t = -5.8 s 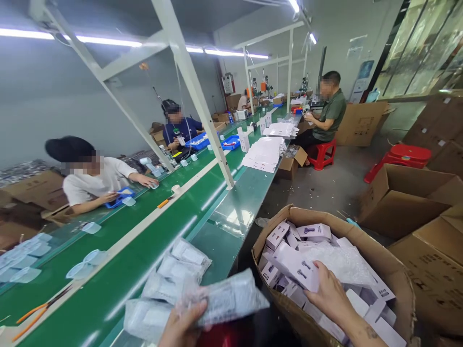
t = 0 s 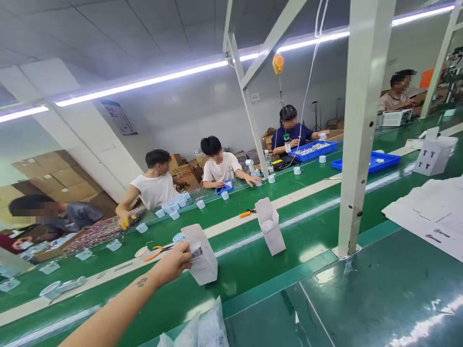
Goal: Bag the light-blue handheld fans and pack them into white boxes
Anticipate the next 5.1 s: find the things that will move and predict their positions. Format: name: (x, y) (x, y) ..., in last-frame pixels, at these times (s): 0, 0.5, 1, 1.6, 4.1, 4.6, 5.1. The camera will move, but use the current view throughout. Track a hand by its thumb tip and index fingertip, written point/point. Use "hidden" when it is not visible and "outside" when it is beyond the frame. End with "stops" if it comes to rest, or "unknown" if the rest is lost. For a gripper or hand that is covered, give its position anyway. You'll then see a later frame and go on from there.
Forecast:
white product box: (202, 257) (221, 260) stops
white product box: hidden hidden outside outside (136, 296) stops
bagged light-blue fan: (212, 329) (212, 329) outside outside hidden hidden hidden
bagged light-blue fan: (188, 336) (188, 336) (188, 336) (188, 336) outside outside outside
left hand: (189, 265)/(188, 272) outside outside outside/(170, 338) outside outside/(116, 340) outside

